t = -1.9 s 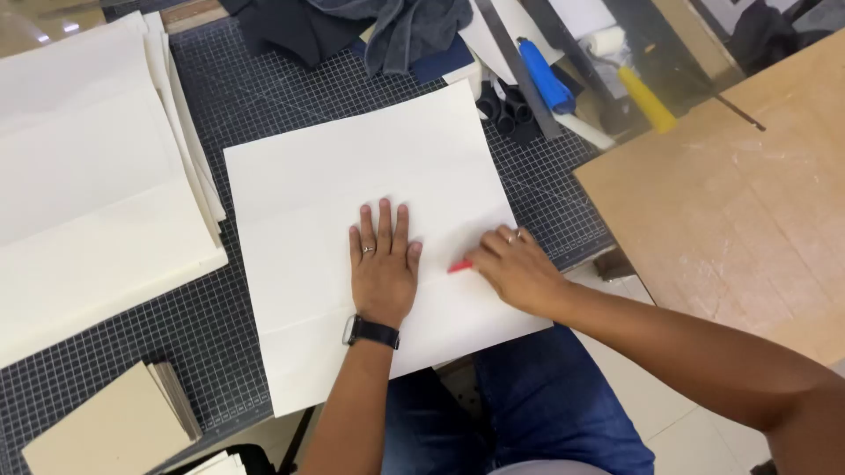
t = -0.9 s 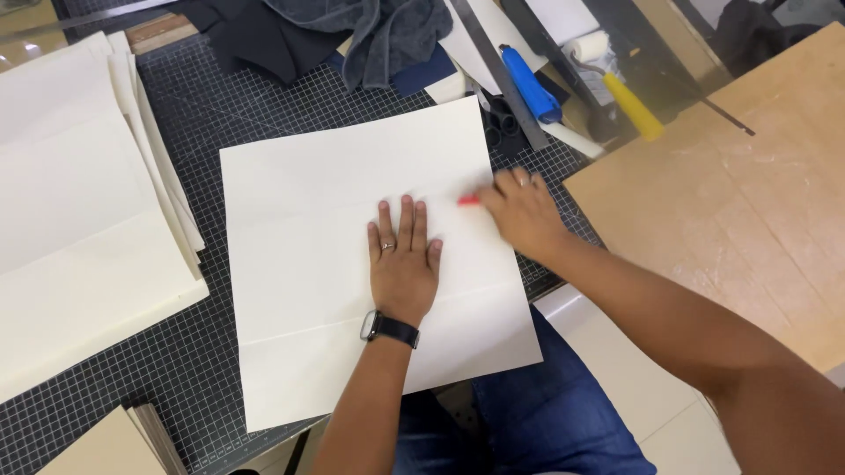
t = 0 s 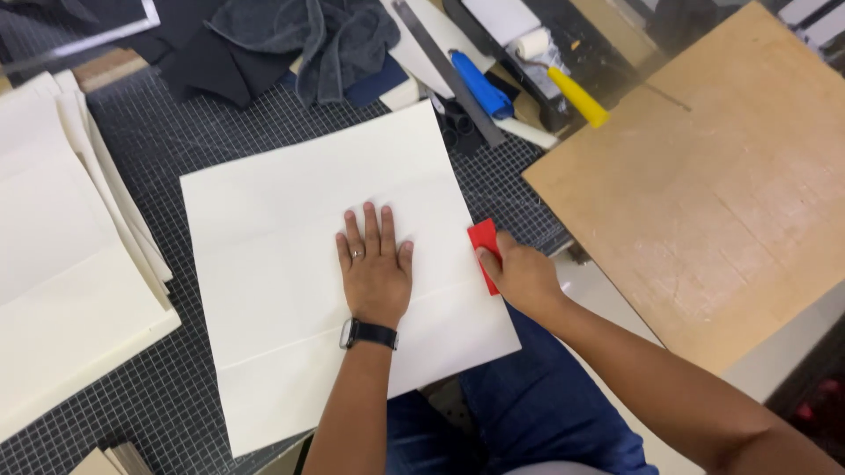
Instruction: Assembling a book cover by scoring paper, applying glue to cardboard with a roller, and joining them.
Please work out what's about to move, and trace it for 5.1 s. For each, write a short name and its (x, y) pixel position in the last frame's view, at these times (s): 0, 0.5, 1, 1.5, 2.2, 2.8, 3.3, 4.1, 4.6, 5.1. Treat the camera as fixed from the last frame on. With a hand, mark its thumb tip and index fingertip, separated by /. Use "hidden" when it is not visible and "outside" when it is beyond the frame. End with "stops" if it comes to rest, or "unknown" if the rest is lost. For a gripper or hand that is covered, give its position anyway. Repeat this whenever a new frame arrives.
red plastic scraper: (487, 253) (451, 173) (436, 224) (408, 182) (268, 227) (244, 186) (353, 167) (417, 275) (382, 270) (355, 354)
white sheet with three-panel cardboard strip: (342, 273) (342, 273) (342, 273) (346, 274) (347, 271) (356, 273) (362, 290) (364, 263) stops
left hand: (409, 243)/(386, 210) (408, 244)/(386, 212) (420, 276)/(399, 241) (357, 277)/(324, 246) (352, 277)/(323, 252) (356, 324)/(321, 290) (331, 324)/(283, 304) (354, 265)/(333, 231) (341, 272)/(317, 233) (329, 273)/(308, 236)
right hand: (480, 256)/(500, 258) (446, 176)/(466, 173) (449, 225)/(446, 222) (420, 186)/(412, 174) (282, 232)/(271, 217) (255, 190)/(255, 178) (354, 169)/(361, 157) (433, 270)/(422, 268) (397, 268)/(393, 266) (368, 352)/(364, 346)

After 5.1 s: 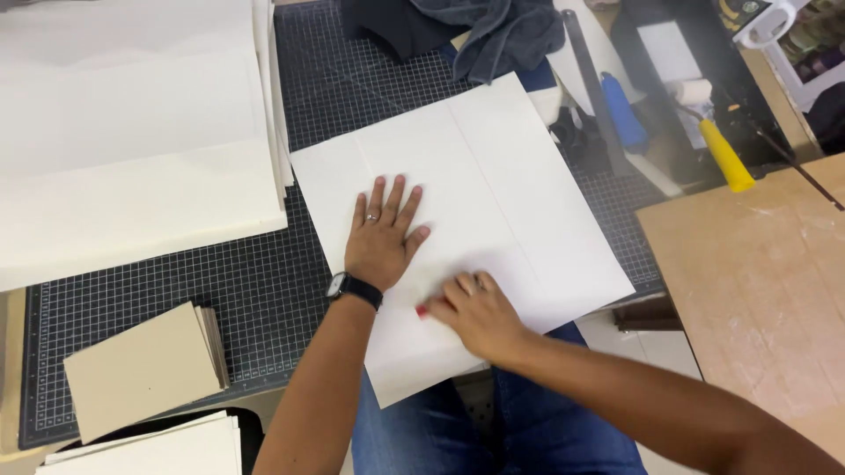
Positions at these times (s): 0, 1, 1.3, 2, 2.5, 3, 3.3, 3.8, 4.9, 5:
red plastic scraper: (424, 310) (439, 143) (428, 129) (441, 171) (415, 165) (386, 181) (373, 179) (370, 177) (460, 151) (445, 120)
left hand: (428, 229)/(419, 191) (468, 217)/(449, 181) (467, 215)/(448, 180) (464, 221)/(448, 185) (466, 231)/(455, 197) (467, 233)/(457, 208) (466, 232)/(457, 212) (466, 233)/(456, 216) (466, 230)/(456, 195) (464, 224)/(455, 187)
right hand: (437, 313)/(433, 307) (446, 145)/(446, 138) (437, 130)/(434, 123) (453, 170)/(449, 167) (426, 170)/(422, 163) (398, 182)/(392, 177) (387, 179)/(380, 175) (384, 177)/(377, 173) (472, 153)/(469, 150) (472, 118)/(448, 115)

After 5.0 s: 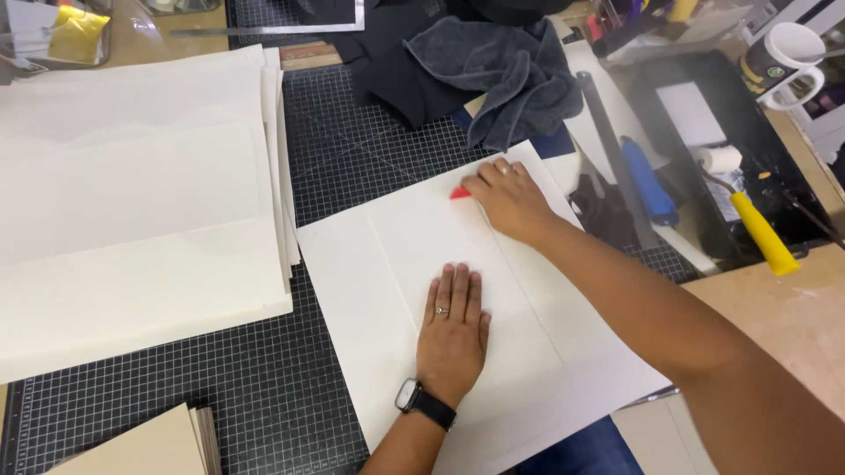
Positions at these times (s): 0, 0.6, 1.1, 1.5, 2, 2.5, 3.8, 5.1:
red plastic scraper: (462, 193) (460, 201) (442, 174) (401, 190) (399, 169) (454, 174) (463, 229) (427, 285)
left hand: (487, 313)/(476, 273) (486, 313)/(475, 273) (483, 293)/(459, 245) (482, 292)/(459, 246) (480, 294)/(455, 247) (484, 301)/(452, 254) (485, 312)/(457, 266) (508, 366)/(488, 321)
right hand: (491, 191)/(465, 187) (490, 195)/(460, 197) (455, 178)/(445, 167) (415, 191)/(403, 181) (404, 174)/(400, 158) (466, 176)/(461, 170) (478, 230)/(472, 228) (460, 294)/(431, 280)

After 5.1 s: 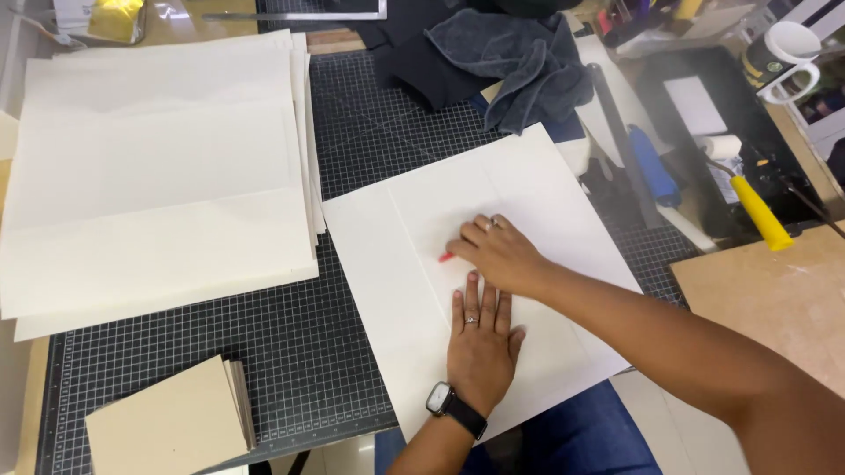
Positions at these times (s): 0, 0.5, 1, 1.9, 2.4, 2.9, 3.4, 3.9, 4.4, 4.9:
red plastic scraper: (448, 256) (425, 262) (430, 276) (452, 320) (553, 362) (534, 317) (574, 300) (545, 258) (638, 292) (654, 268)
white sheet with three-panel cardboard strip: (481, 285) (481, 285) (481, 285) (481, 285) (481, 285) (481, 285) (481, 285) (481, 285) (481, 285) (503, 298)
left hand: (525, 328)/(506, 287) (528, 352)/(507, 305) (493, 365)/(485, 327) (440, 315)/(452, 283) (502, 333)/(506, 296) (506, 338)/(511, 302) (559, 337)/(549, 295) (561, 337)/(550, 294) (552, 363)/(543, 315) (416, 417)/(406, 384)
right hand: (478, 265)/(451, 250) (457, 250)/(427, 247) (481, 281)/(438, 272) (471, 330)/(465, 324) (577, 370)/(563, 360) (560, 325)/(549, 321) (576, 317)/(589, 308) (553, 274)/(561, 265) (647, 298)/(657, 294) (570, 427)/(561, 453)

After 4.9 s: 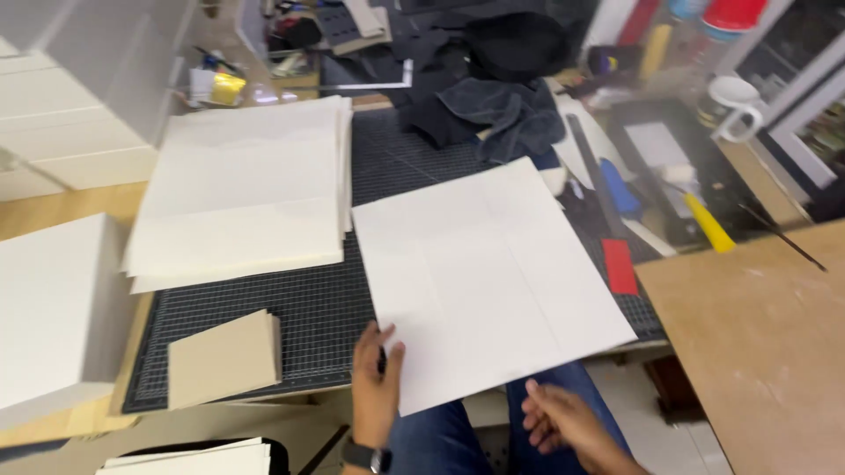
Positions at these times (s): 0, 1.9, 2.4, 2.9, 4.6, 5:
white sheet with three-panel cardboard strip: (482, 280) hidden (235, 182) (245, 183) stops
white sheet with cardboard square: hidden outside outside outside (277, 323) (438, 280)
left hand: (398, 346)/(395, 327) outside outside outside/(222, 470) outside (284, 236)/(261, 216)

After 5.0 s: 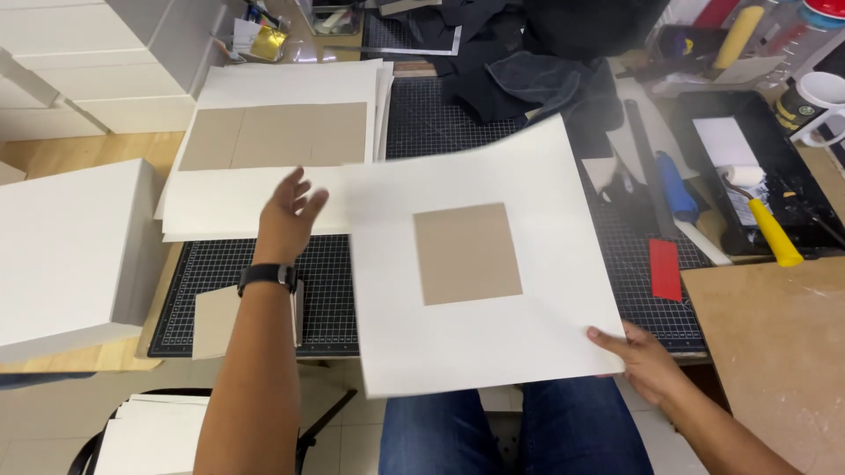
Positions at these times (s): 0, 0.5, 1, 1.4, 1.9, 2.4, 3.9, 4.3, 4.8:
white sheet with cardboard square: (471, 259) (489, 260) stops
small bunch of cardboard panels: hidden (255, 310) (266, 311) (288, 283) (622, 326) (816, 372) (838, 351) outside outside
glue roller with yellow handle: (762, 215) (762, 215) (762, 215) (762, 215) (762, 215) (762, 215) (762, 215) (772, 199) (746, 157)
left hand: (320, 195)/(298, 173) (285, 356)/(262, 262) (264, 355)/(284, 265) (305, 335)/(282, 240) (649, 339)/(594, 272) (779, 375)/(766, 350) (763, 311)/(759, 284) (743, 273)/(768, 249) (740, 270)/(768, 247)
right hand: (591, 333)/(598, 323) (607, 331)/(610, 319) (637, 343)/(652, 322) (618, 364)/(634, 344) (652, 379)/(633, 348) outside outside (787, 220)/(793, 207) (769, 168)/(758, 160)

